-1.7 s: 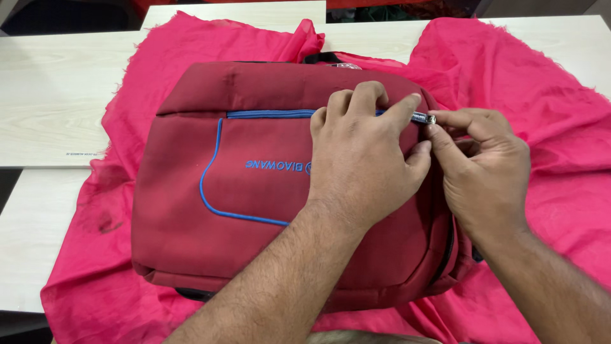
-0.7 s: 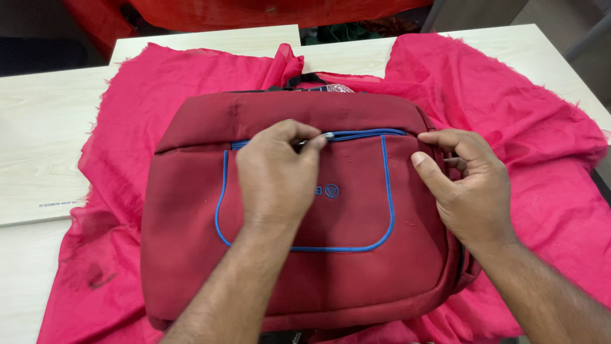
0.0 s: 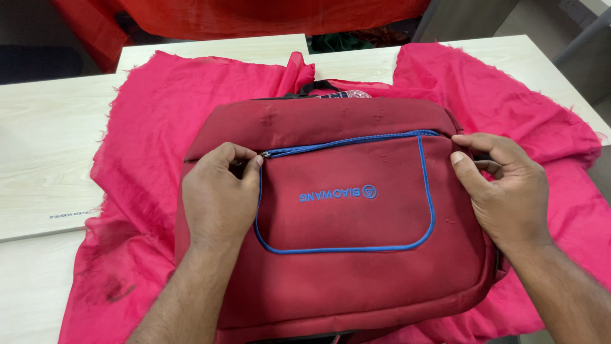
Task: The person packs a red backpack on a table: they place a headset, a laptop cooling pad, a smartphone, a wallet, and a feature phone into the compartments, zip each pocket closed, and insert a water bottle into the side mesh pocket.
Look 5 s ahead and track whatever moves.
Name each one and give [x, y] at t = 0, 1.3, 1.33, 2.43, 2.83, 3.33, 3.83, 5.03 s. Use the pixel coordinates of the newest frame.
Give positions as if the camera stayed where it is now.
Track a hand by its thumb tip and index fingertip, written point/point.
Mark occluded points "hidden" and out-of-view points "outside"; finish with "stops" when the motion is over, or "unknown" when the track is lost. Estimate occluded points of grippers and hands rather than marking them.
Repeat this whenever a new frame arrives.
red backpack: [338, 212] [341, 222] [341, 221] [337, 216] [317, 212] [313, 211] [316, 206] [326, 220]
left hand: [257, 158]/[250, 161] [344, 212]/[332, 201] [344, 212]/[332, 204] [310, 250]/[285, 199] [271, 281]/[152, 294] [277, 285]/[180, 334] [247, 258]/[141, 245] [431, 217]/[363, 162]
right hand: [456, 155]/[456, 138] [395, 200]/[395, 188] [395, 200]/[393, 189] [370, 149]/[374, 122] [354, 125]/[365, 100] [344, 125]/[369, 112] [390, 118]/[394, 125] [436, 237]/[424, 223]

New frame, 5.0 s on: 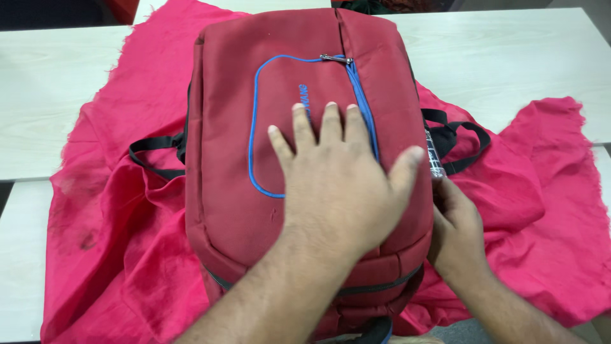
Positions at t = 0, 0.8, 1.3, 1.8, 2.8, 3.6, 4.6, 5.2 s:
red backpack: [305, 162] [301, 152] [298, 148] [311, 149] [306, 178] [301, 178] [299, 169] [296, 171]
pink cloth: [325, 201] [342, 195] stops
black feature phone: hidden hidden hidden hidden hidden hidden [384, 134] [359, 138]
left hand: [405, 159]/[342, 102] [446, 224]/[430, 187] [420, 230]/[436, 164] [460, 201]/[448, 152] [300, 125]/[300, 138] [331, 104]/[321, 116] [340, 128]/[330, 114] [339, 114]/[333, 101]
right hand: [422, 193]/[414, 181] [457, 223]/[463, 213] [544, 175]/[550, 179] [464, 193]/[468, 167] [371, 153]/[369, 133] [316, 166]/[306, 154] [383, 175]/[383, 97] [374, 161]/[364, 84]

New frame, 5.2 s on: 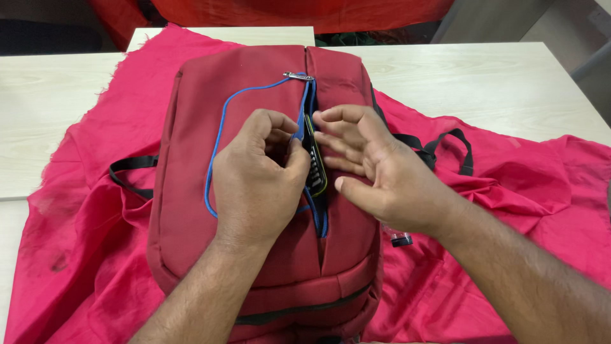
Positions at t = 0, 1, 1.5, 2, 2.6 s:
red backpack: [267, 191] [274, 180] stops
clear water bottle with dark label: [395, 231] [395, 231] [392, 189] [401, 192] [428, 196]
left hand: [298, 138]/[290, 127] [384, 230]/[347, 143] [375, 220]/[365, 138] [382, 222]/[372, 162] [376, 248]/[382, 190]
right hand: [329, 182]/[318, 112] [375, 253]/[378, 208] [380, 212]/[405, 190] [392, 215]/[386, 207] [376, 261]/[372, 225]

